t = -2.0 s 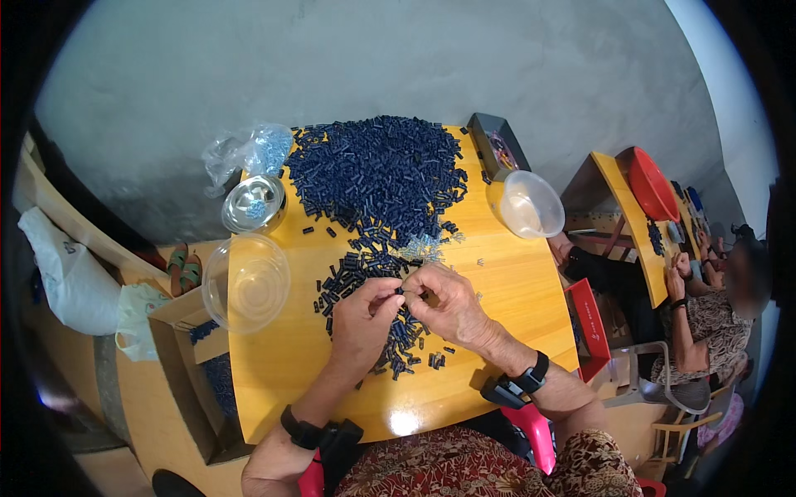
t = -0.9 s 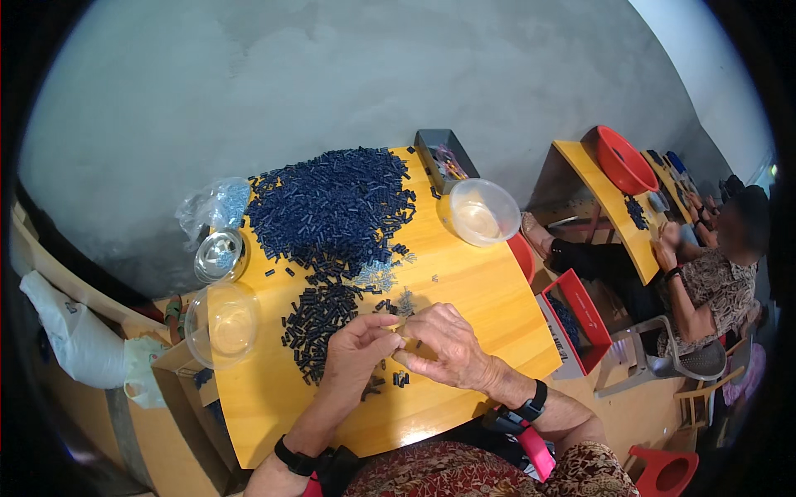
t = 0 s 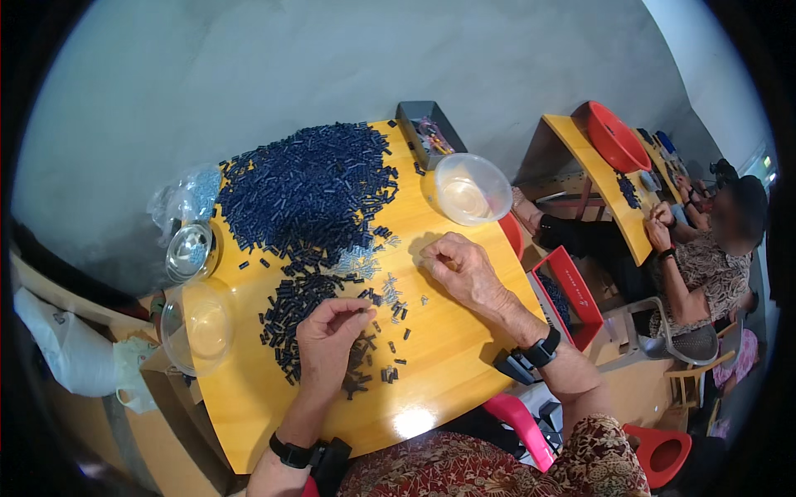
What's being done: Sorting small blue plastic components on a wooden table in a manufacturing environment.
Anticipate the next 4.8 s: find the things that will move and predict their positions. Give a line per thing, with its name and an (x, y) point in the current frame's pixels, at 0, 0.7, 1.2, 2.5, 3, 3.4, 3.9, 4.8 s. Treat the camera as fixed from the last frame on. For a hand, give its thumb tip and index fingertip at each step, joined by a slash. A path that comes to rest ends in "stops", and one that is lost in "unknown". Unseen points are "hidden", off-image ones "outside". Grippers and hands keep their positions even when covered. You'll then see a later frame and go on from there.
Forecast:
small dark blue plastic piece: (371, 306) (354, 303) (352, 301) (351, 303) (356, 301) (355, 305) (358, 306) (373, 312)
tiny metal spring clip: hidden hidden hidden hidden (364, 303) (363, 309) (367, 311) (377, 311)
left hand: (368, 319)/(365, 305) (359, 311)/(354, 299) (356, 309)/(353, 297) (356, 311)/(354, 299) (357, 310)/(356, 295) (359, 312)/(356, 298) (363, 315)/(352, 291) (374, 324)/(368, 309)
right hand: (429, 262)/(431, 257) (403, 258)/(411, 261) (403, 257)/(411, 252) (403, 272)/(406, 268) (376, 302)/(379, 299) (376, 320)/(375, 310) (378, 321)/(377, 311) (388, 316)/(391, 306)

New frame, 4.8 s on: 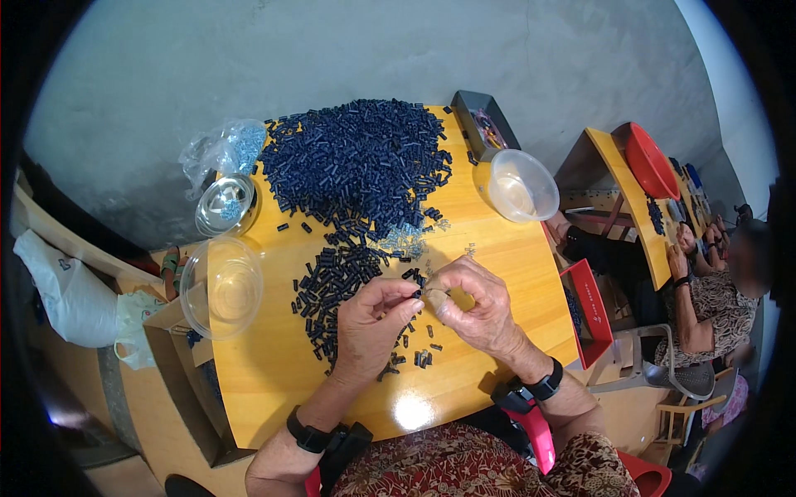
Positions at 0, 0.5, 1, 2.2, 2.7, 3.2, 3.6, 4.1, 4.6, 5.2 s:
tiny metal spring clip: hidden hidden hidden hidden hidden hidden hidden (441, 320) (428, 305) (426, 298)
right hand: (434, 298)/(439, 289) (434, 301)/(439, 294) (436, 301)/(435, 286) (423, 311)/(424, 292) (426, 307)/(433, 293) (426, 310)/(429, 296) (446, 295)/(450, 276) (452, 326)/(451, 316) (436, 311)/(438, 304) (437, 311)/(440, 300)

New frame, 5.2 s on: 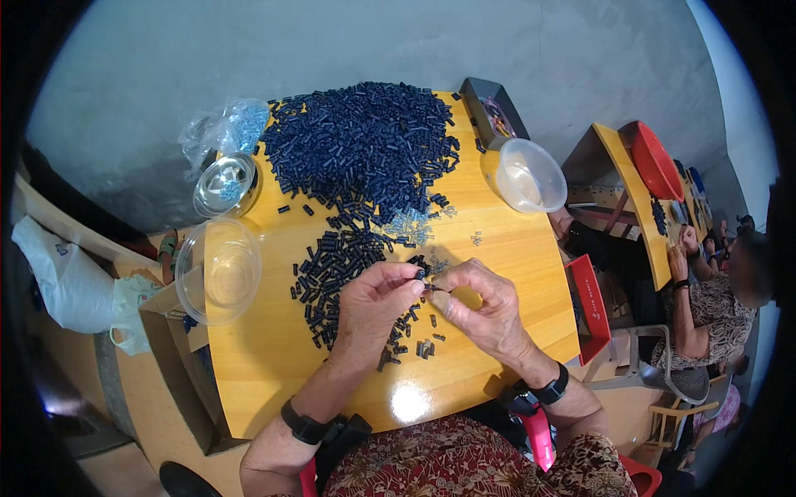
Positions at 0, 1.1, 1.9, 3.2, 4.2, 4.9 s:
tiny metal spring clip: (430, 287) (444, 270) (442, 277) hidden hidden hidden
left hand: (418, 288)/(414, 272) (419, 289)/(420, 277) (425, 295)/(427, 282) (417, 290)/(424, 281) (421, 288)/(430, 289) (426, 292)/(433, 290)
right hand: (442, 301)/(445, 290) (452, 281)/(455, 275) (453, 285)/(457, 272) (437, 296)/(445, 273) (434, 300)/(443, 271) (427, 308)/(449, 288)

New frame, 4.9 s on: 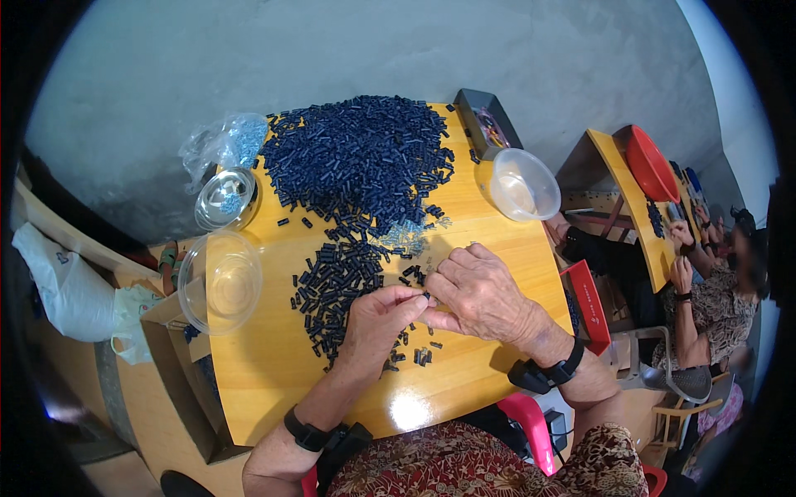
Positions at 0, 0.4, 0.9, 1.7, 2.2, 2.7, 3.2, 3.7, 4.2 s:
small dark blue plastic piece: (427, 296) (423, 299) hidden hidden (432, 290) (415, 300) (151, 354) hidden hidden
left hand: (423, 301)/(430, 299) (403, 284)/(410, 275) (389, 277)/(421, 271) (370, 269)/(412, 283) (422, 294)/(424, 285) (408, 306)/(408, 293) (150, 361)/(141, 344) (155, 380)/(158, 362) (329, 355)/(306, 314)
right hand: (424, 316)/(445, 296) (421, 312)/(441, 293) (389, 325)/(399, 304) (383, 327)/(394, 308) (421, 308)/(442, 291) (420, 322)/(428, 306) (449, 321)/(451, 315) (466, 319)/(470, 314) (488, 316)/(489, 308)

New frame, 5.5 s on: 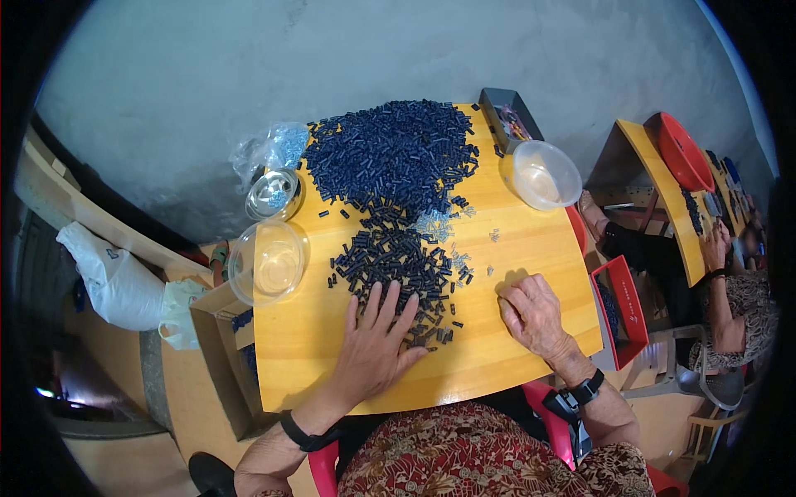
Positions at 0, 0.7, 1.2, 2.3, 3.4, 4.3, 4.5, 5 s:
left hand: (424, 352)/(413, 300) (444, 347)/(432, 293) (422, 333)/(405, 282) (394, 322)/(366, 280) stops
right hand: (507, 305)/(505, 291) (506, 304)/(506, 292) (481, 292)/(481, 269) (459, 306)/(450, 270) (452, 319)/(439, 274) (431, 244)/(425, 233) (419, 250)/(411, 239) (418, 250)/(414, 237)

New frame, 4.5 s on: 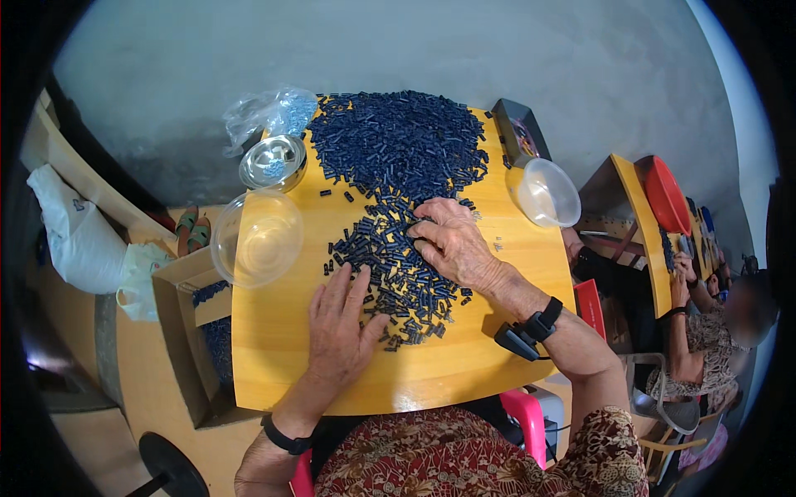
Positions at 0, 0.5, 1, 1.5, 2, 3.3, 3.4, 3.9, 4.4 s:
small dark blue plastic piece: hidden hidden hidden hidden hidden (439, 316) (442, 314) (457, 315) (455, 318)
right hand: (420, 246)/(415, 234) (419, 246)/(417, 232) (412, 251)/(414, 231) (414, 245)/(411, 230) (408, 251)/(406, 239) (451, 326)/(451, 311) (454, 325)/(455, 310) (461, 325)/(470, 309) (460, 334)/(469, 316)

